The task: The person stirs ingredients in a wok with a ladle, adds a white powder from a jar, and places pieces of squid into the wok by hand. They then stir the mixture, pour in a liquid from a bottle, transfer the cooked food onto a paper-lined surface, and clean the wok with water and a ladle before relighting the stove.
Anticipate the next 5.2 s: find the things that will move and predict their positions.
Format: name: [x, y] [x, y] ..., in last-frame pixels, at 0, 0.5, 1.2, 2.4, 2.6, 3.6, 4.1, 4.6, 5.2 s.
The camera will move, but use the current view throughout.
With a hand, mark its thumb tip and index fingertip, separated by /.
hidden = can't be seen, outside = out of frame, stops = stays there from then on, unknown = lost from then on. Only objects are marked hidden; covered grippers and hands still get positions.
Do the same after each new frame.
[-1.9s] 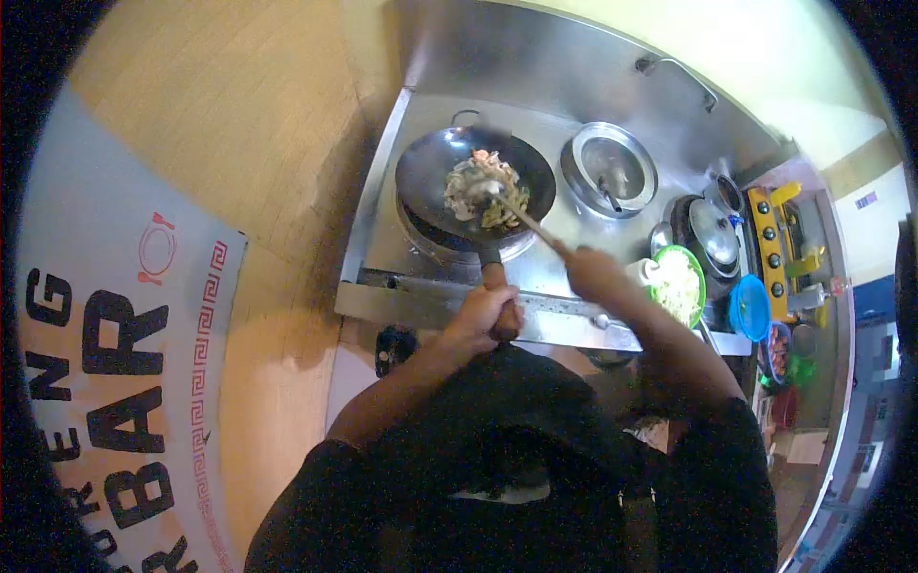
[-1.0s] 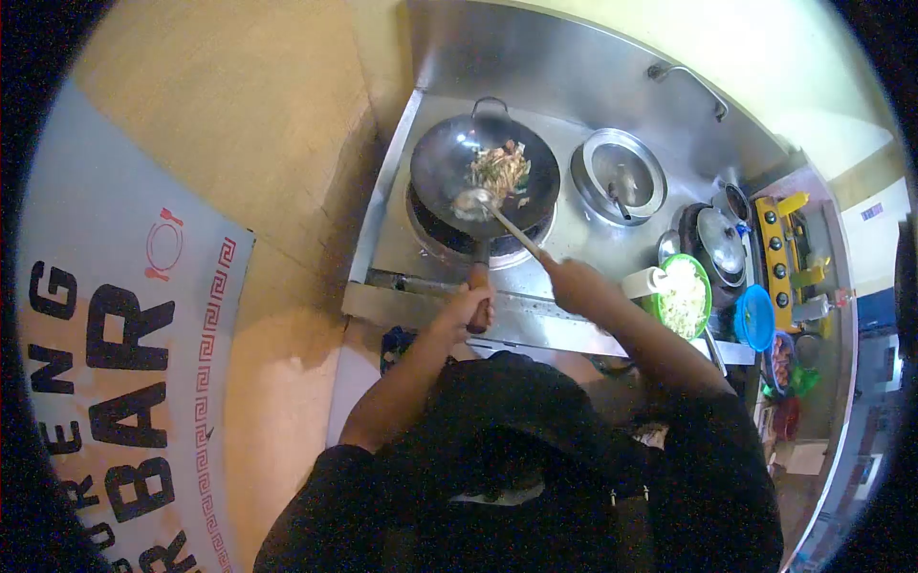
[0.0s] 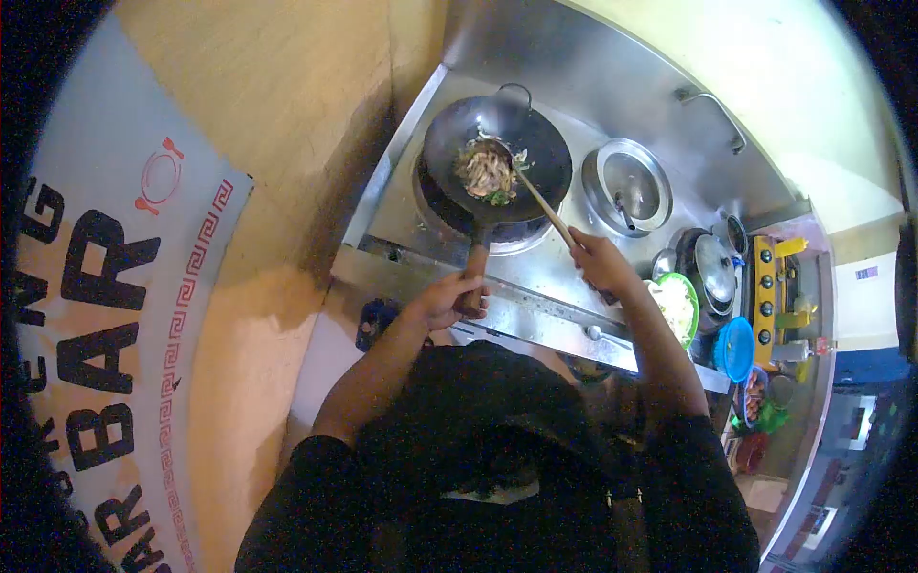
long metal ladle: [538, 196] [517, 198] [535, 171] [563, 225] [543, 196] [639, 231] [775, 337] [756, 365] [743, 322]
metal pot lid: [714, 268] [714, 268] [714, 268] [714, 268] [714, 268] [714, 268] [714, 268] [722, 268] [737, 145]
left hand: [478, 280]/[483, 280] [478, 276]/[483, 282] [394, 464]/[392, 458] [327, 459]/[329, 462] [331, 448]/[333, 450] [565, 386]/[561, 362] [738, 270]/[737, 263] [733, 262]/[735, 257] [753, 135]/[752, 123]
right hand: [573, 250]/[568, 238] [551, 250]/[544, 223] [574, 214]/[560, 194] [612, 269]/[599, 253] [572, 245]/[565, 228] [652, 292]/[640, 273] [760, 401]/[758, 387] [737, 416]/[742, 409] [737, 361]/[738, 351]

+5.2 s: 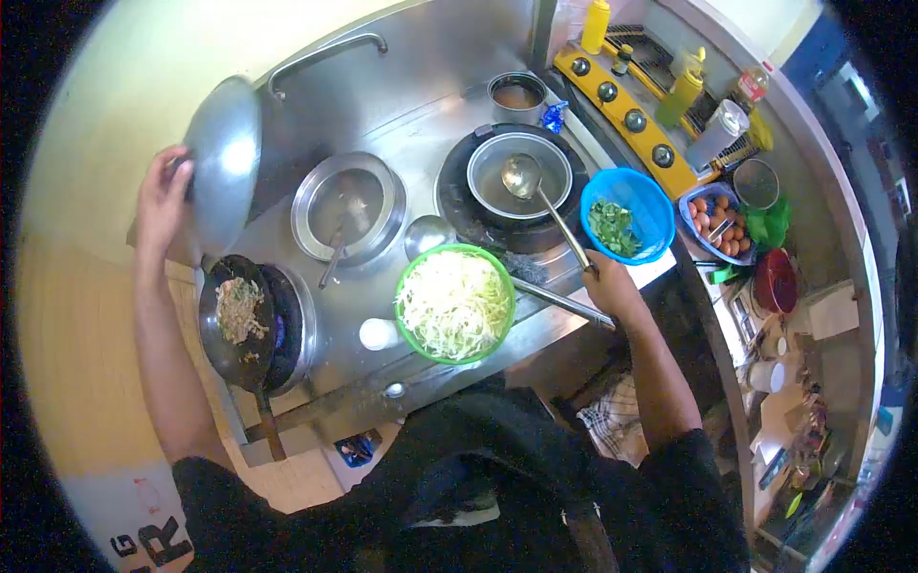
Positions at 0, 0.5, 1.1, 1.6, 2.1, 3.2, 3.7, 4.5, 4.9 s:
long metal ladle: [555, 215] [546, 221] [573, 219] [592, 188] [603, 177] [282, 313] [259, 366] hidden hidden
metal pot lid: [221, 165] [165, 277] [294, 213] [442, 184] [475, 176] [519, 170] stops
white jar lid: hidden hidden hidden hidden hidden hidden hidden [799, 356] [783, 346]
left hand: [187, 165]/[186, 151] [135, 287]/[132, 274] [270, 203]/[266, 188] [436, 168]/[432, 157] [479, 164]/[478, 154] [327, 527]/[340, 493] [336, 544]/[348, 532] [549, 447]/[546, 439] [633, 379]/[629, 365]
right hand: [590, 274]/[588, 254] [577, 269]/[574, 255] [609, 267]/[601, 263] [626, 243]/[621, 232] [652, 225]/[640, 226] [329, 357]/[336, 338] [274, 398]/[275, 395] [768, 378]/[769, 381] [781, 351]/[790, 339]

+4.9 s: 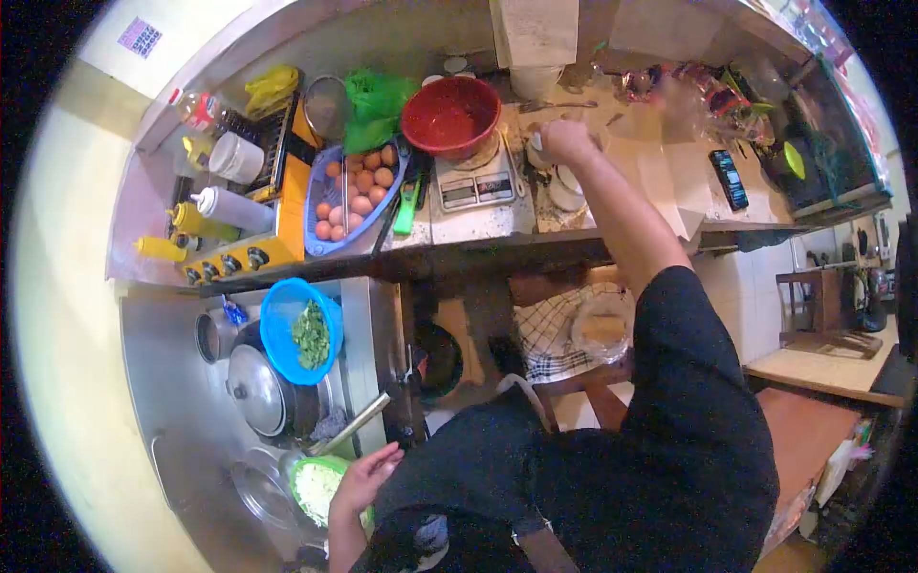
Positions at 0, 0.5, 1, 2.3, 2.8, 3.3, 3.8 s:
small jar of powder: [541, 152] [468, 286] [444, 357] [352, 442] [319, 460] outside outside
white jar lid: [539, 142] [477, 266] [462, 346] [564, 370] [564, 370] hidden hidden
small wooden spoon: hidden [511, 163] [511, 163] [513, 142] [512, 163] outside outside
left hand: [395, 466]/[395, 445] [436, 264]/[455, 245] [462, 318]/[481, 327] [335, 409]/[368, 419] [296, 444]/[310, 433] outside outside
right hand: [545, 147]/[539, 121] [471, 288]/[489, 256] [490, 373]/[450, 376] [519, 165]/[522, 162] [513, 191]/[512, 174] outside outside

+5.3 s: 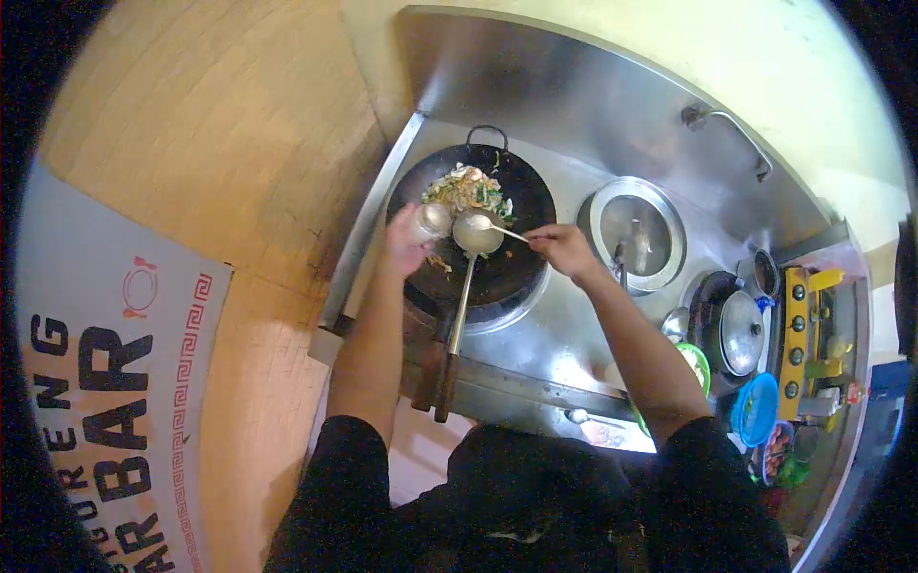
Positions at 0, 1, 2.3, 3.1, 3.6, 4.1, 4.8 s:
small jar of powder: [430, 222] [743, 494] [690, 532] outside [728, 541] [733, 539] hidden
white jar lid: hidden hidden [707, 554] outside [731, 543] [737, 539] hidden
small wooden spoon: [503, 231] [717, 537] [731, 531] [731, 531] [731, 531] hidden hidden
left hand: [408, 205]/[427, 207] [752, 470]/[745, 481] [698, 524]/[687, 532] outside [718, 547]/[734, 535] [716, 538]/[732, 529] outside
right hand: [533, 241]/[528, 238] [722, 546]/[722, 547] [704, 550]/[711, 543] outside outside [432, 565]/[414, 570] outside

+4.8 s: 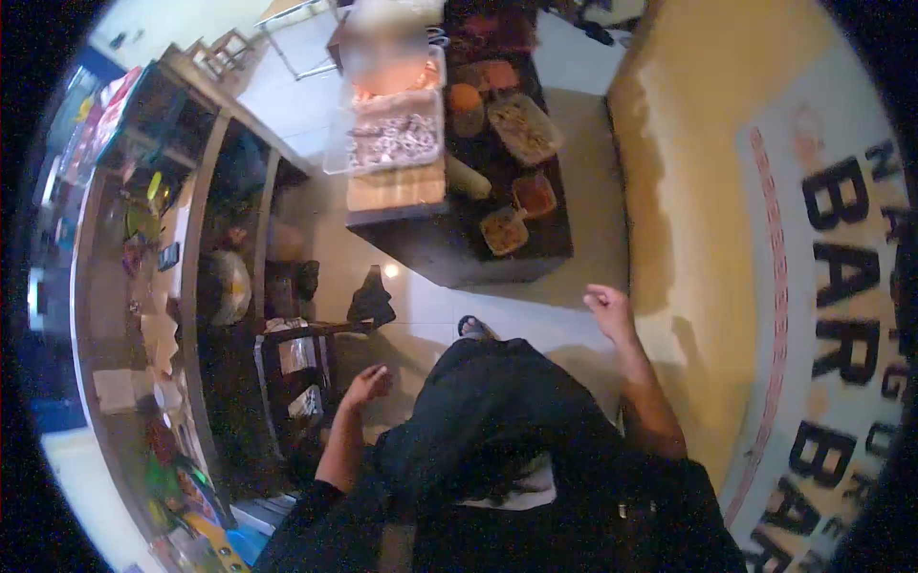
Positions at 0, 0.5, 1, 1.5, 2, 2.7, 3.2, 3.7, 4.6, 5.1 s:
pinch of squid pieces: hidden hidden hidden hidden hidden hidden [354, 121] [350, 119] [268, 330] outside
handful of squid rings: hidden hidden hidden hidden hidden [370, 135] [362, 116] [363, 110] [391, 109] hidden
left hand: [386, 369]/[386, 367] [383, 230]/[381, 229] [351, 186]/[331, 155] [342, 181]/[333, 156] [322, 138]/[315, 114] [311, 173]/[304, 155] [347, 120]/[356, 115] [345, 115]/[351, 108] [265, 328]/[267, 324] outside
right hand: [583, 302]/[585, 292] [554, 126]/[546, 115] [365, 113]/[357, 107] [382, 108]/[378, 109] [406, 100]/[403, 99] [368, 134]/[374, 128] [365, 116]/[370, 121] [368, 109]/[374, 114] [401, 112]/[406, 112] [335, 149]/[320, 144]

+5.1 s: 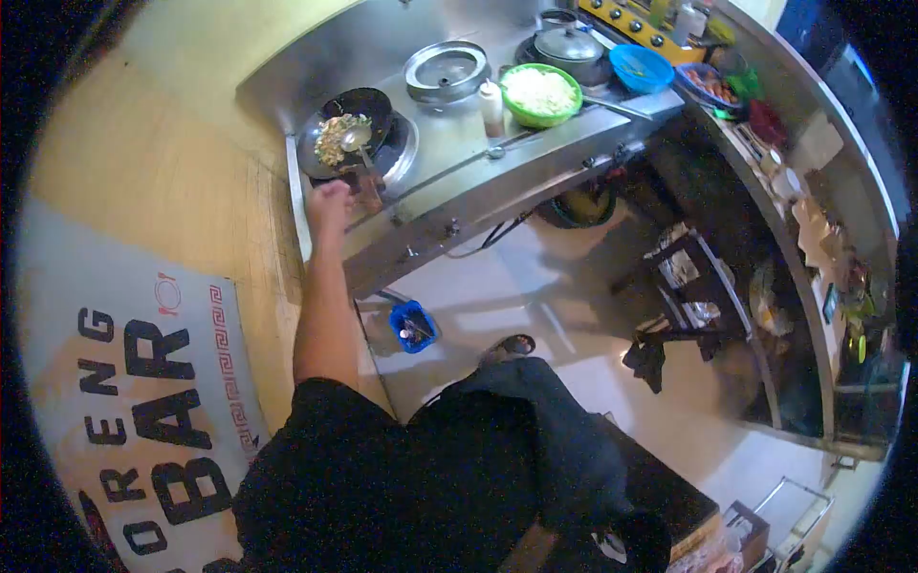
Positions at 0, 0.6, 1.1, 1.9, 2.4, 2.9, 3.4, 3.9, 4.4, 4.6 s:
pinch of squid pieces: [336, 191] [338, 127] hidden hidden hidden hidden hidden hidden hidden hidden
handful of squid rings: hidden hidden outside outside outside outside [732, 569] [742, 564] stops
left hand: [344, 186]/[344, 186] [346, 126]/[347, 124] [714, 523]/[723, 522] [735, 565]/[735, 562] outside outside [744, 566]/outside [751, 563]/[743, 571] stops
right hand: [735, 553]/[745, 547] [726, 523]/[730, 521] outside outside outside outside outside [743, 572]/[749, 570] [748, 569]/[753, 567] [755, 572]/[758, 569]

